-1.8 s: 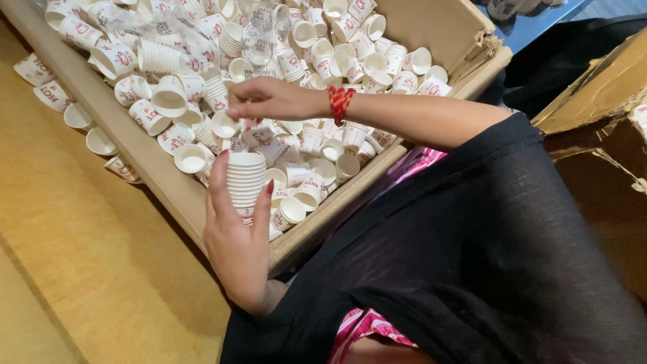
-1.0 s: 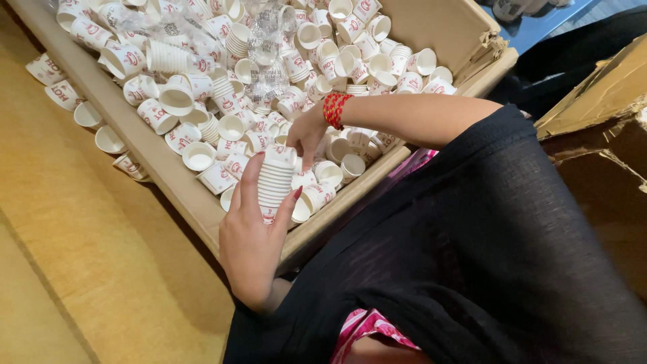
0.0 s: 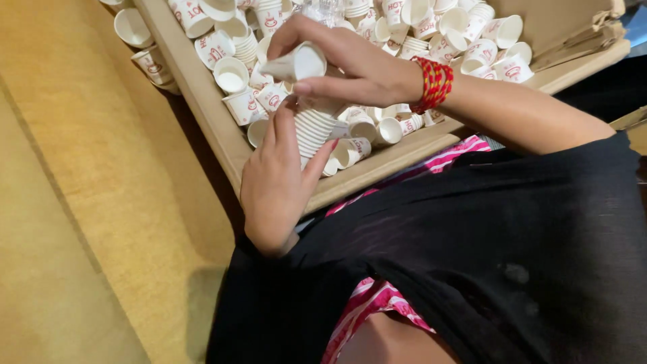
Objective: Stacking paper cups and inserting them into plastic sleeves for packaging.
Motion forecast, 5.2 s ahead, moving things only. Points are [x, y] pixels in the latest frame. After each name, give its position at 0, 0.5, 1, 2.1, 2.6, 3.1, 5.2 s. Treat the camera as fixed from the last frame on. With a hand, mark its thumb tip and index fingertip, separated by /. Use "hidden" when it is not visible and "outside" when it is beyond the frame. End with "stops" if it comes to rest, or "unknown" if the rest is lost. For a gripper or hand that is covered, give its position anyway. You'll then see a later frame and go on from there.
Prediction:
tall stack of white paper cups: [312, 129] [309, 138] [295, 113] [299, 131] [295, 137] [296, 128] [301, 136]
single white paper cup with red print: [295, 64] [291, 102] [289, 49] [299, 102] [296, 108] hidden hidden
left hand: [334, 140]/[292, 101] [329, 152]/[299, 138] [323, 121]/[263, 71] [322, 141]/[276, 78] [320, 140]/[281, 94] [322, 128]/[279, 89] [328, 141]/[286, 90]
right hand: [303, 92]/[284, 61] [312, 119]/[270, 70] [307, 73]/[288, 12] [318, 134]/[314, 126] [317, 132]/[318, 129] [331, 76]/[313, 75] unknown

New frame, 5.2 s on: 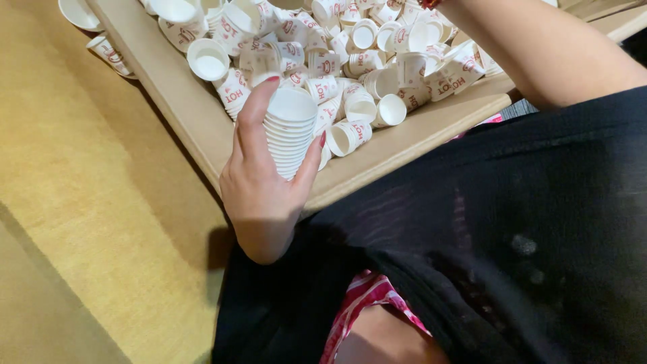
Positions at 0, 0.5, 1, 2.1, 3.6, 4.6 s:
tall stack of white paper cups: [288, 133] [282, 133] [255, 112] [284, 108] [200, 161] [500, 231]
short stack of white paper cups: hidden [279, 55] [245, 61] hidden hidden hidden
left hand: [319, 135]/[266, 84] [316, 129]/[208, 66] [302, 135]/[202, 100] [324, 130]/[224, 70] [295, 157]/[171, 182] [504, 236]/[502, 226]

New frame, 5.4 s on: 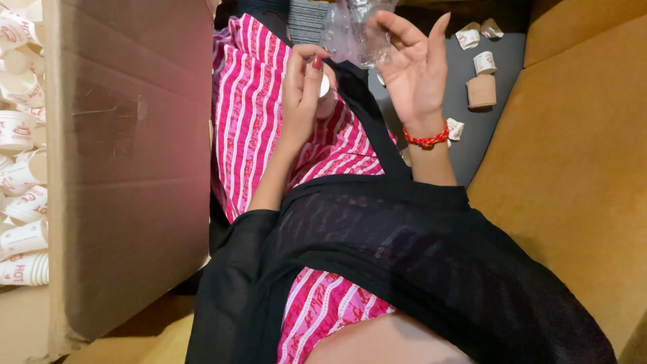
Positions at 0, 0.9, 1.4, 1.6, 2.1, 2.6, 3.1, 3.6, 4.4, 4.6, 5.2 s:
tall stack of white paper cups: [322, 93] [318, 94] [322, 86] [320, 87] [315, 87] [320, 89] [321, 92] [311, 79] [321, 80] stops
clear plastic sleeve with black print: [356, 35] [368, 27] [361, 178] [306, 125] [296, 113] [310, 117] [352, 106] [309, 126] [347, 44] [342, 42] [354, 62]
left hand: [317, 61]/[324, 55] [307, 59]/[313, 50] [315, 70]/[326, 65] [321, 74]/[325, 60] [316, 67]/[313, 49] [303, 62]/[318, 51] [303, 67]/[315, 68] [288, 62]/[303, 57] [302, 63]/[310, 64] [299, 62]/[309, 63] [297, 64]/[298, 77]
right hand: [436, 16]/[382, 15] [404, 17]/[413, 20] [343, 103]/[348, 101] [322, 79]/[328, 76] [328, 64]/[335, 63] [331, 66]/[332, 67] [333, 66]/[333, 69] [327, 72]/[333, 72] [347, 61]/[340, 57] [347, 67]/[347, 73] [354, 70]/[344, 65]

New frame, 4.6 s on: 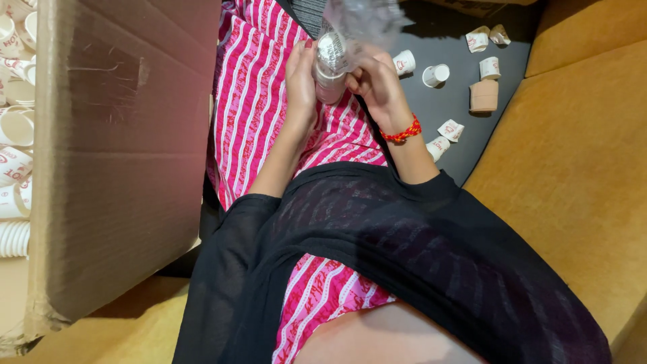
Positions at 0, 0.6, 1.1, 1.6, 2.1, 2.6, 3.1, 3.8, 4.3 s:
tall stack of white paper cups: [330, 69] [329, 65] [331, 67] [329, 75] [335, 79] [328, 72] [320, 80] [322, 78] [331, 70]
clear plastic sleeve with black print: [356, 30] [366, 51] [361, 45] [365, 60] [338, 56] [331, 48] [320, 66] [338, 64] [340, 51]
left hand: [310, 45]/[320, 47] [308, 46]/[307, 60] [309, 49]/[307, 64] [308, 59]/[307, 71] [313, 68]/[308, 76] [305, 66]/[304, 70] [302, 65]/[304, 65] [299, 65]/[300, 70] [310, 78]/[303, 69]
right hand: [357, 56]/[356, 63] [365, 60]/[354, 54] [373, 54]/[363, 46] [363, 69]/[352, 57] [360, 58]/[351, 67] [351, 72]/[348, 71] [344, 66]/[338, 65] [345, 78]/[337, 72] [347, 90]/[348, 58]

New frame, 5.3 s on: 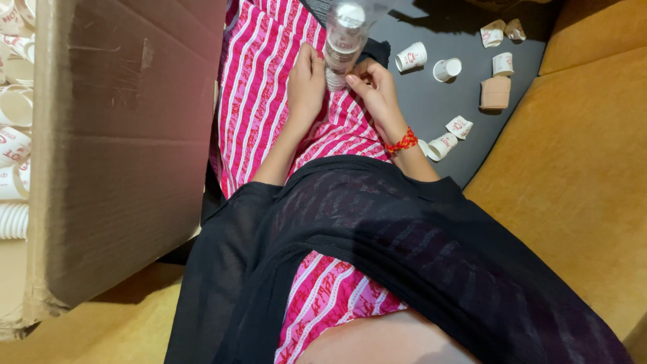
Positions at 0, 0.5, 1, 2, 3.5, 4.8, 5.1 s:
tall stack of white paper cups: [343, 49] [335, 53] [314, 100] [269, 76] [271, 73] [264, 117] [252, 118]
clear plastic sleeve with black print: [347, 35] [335, 47] [313, 118] [266, 80] [269, 73] [261, 113] [249, 111]
left hand: [317, 56]/[314, 61] [318, 65]/[317, 39] [287, 38]/[287, 43] [283, 92]/[255, 39] [277, 73]/[251, 43] [224, 96]/[259, 94] [202, 97]/[240, 101]
right hand: [349, 77]/[351, 77] [345, 81]/[347, 73] [336, 42]/[320, 34] [291, 87]/[292, 54] [294, 89]/[298, 79] [285, 129]/[259, 116] [279, 141]/[252, 120]

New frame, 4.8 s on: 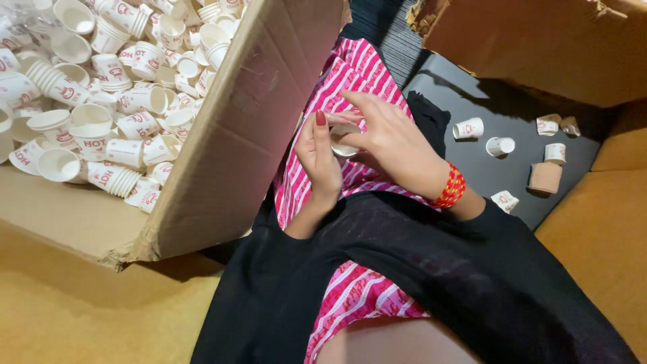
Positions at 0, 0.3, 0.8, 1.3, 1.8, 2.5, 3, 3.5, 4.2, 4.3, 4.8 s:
tall stack of white paper cups: [344, 140] [333, 138] [330, 119] [344, 135] [335, 154] [347, 146] [360, 147] [393, 151] [391, 155] [389, 155] [364, 127]
clear plastic sleeve with black print: [342, 135] [332, 133] [330, 114] [344, 135] [336, 156] [346, 154] [358, 156] [392, 153] [391, 156] [389, 156] [362, 133]
left hand: [318, 117]/[343, 121] [303, 114]/[328, 123] [286, 95]/[308, 95] [317, 113]/[319, 112] [322, 116]/[328, 119] [348, 132]/[344, 128] [358, 133]/[367, 129] [388, 141]/[397, 139] [397, 165]/[398, 145] [393, 161]/[397, 144] [358, 127]/[368, 99]
right hand: [358, 152]/[340, 138] [347, 162]/[331, 140] [328, 145]/[329, 87] [340, 135]/[344, 94] [346, 155]/[351, 142] [366, 152]/[360, 146] [369, 178]/[363, 171] [395, 174]/[383, 176] [404, 186]/[395, 174] [404, 184]/[395, 172] [454, 129]/[483, 94]

